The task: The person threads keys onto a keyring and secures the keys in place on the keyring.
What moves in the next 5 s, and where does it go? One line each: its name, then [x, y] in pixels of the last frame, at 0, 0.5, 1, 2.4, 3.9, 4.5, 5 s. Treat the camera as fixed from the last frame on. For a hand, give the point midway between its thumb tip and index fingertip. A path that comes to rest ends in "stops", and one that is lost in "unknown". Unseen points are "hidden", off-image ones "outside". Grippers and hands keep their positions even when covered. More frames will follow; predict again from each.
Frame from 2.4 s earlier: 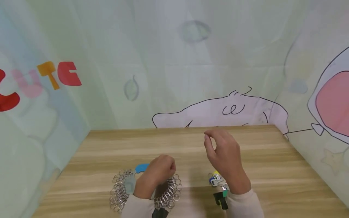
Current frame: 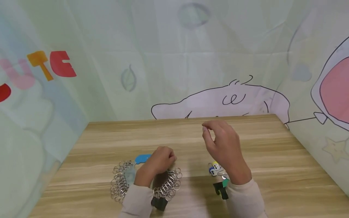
right hand: [197, 126] [180, 137] [171, 151] [167, 158] stops

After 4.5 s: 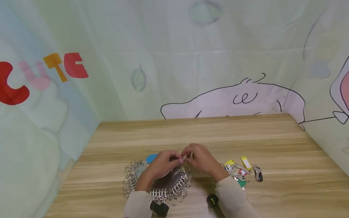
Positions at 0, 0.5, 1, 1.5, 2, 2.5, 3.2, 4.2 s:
key with yellow tag: [230, 163] [230, 163] [230, 163] [230, 163] [230, 163] [224, 158] [217, 150] [216, 130]
right hand: [177, 157] [177, 159] [195, 144] [220, 139] [217, 159] [218, 163] [214, 146] [214, 125]

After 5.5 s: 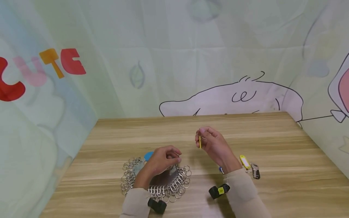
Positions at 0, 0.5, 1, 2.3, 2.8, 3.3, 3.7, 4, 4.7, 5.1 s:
key with yellow tag: [200, 141] [192, 154] [189, 158] [188, 163] [188, 163] [189, 163] [189, 164] stops
right hand: [192, 131] [180, 144] [177, 149] [174, 153] [174, 154] [174, 154] [174, 155] stops

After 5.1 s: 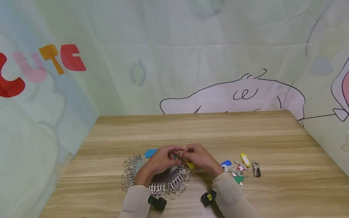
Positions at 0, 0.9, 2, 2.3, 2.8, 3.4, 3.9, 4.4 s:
key with yellow tag: [190, 164] [191, 165] [192, 164] [193, 164] hidden hidden [190, 153] [190, 151]

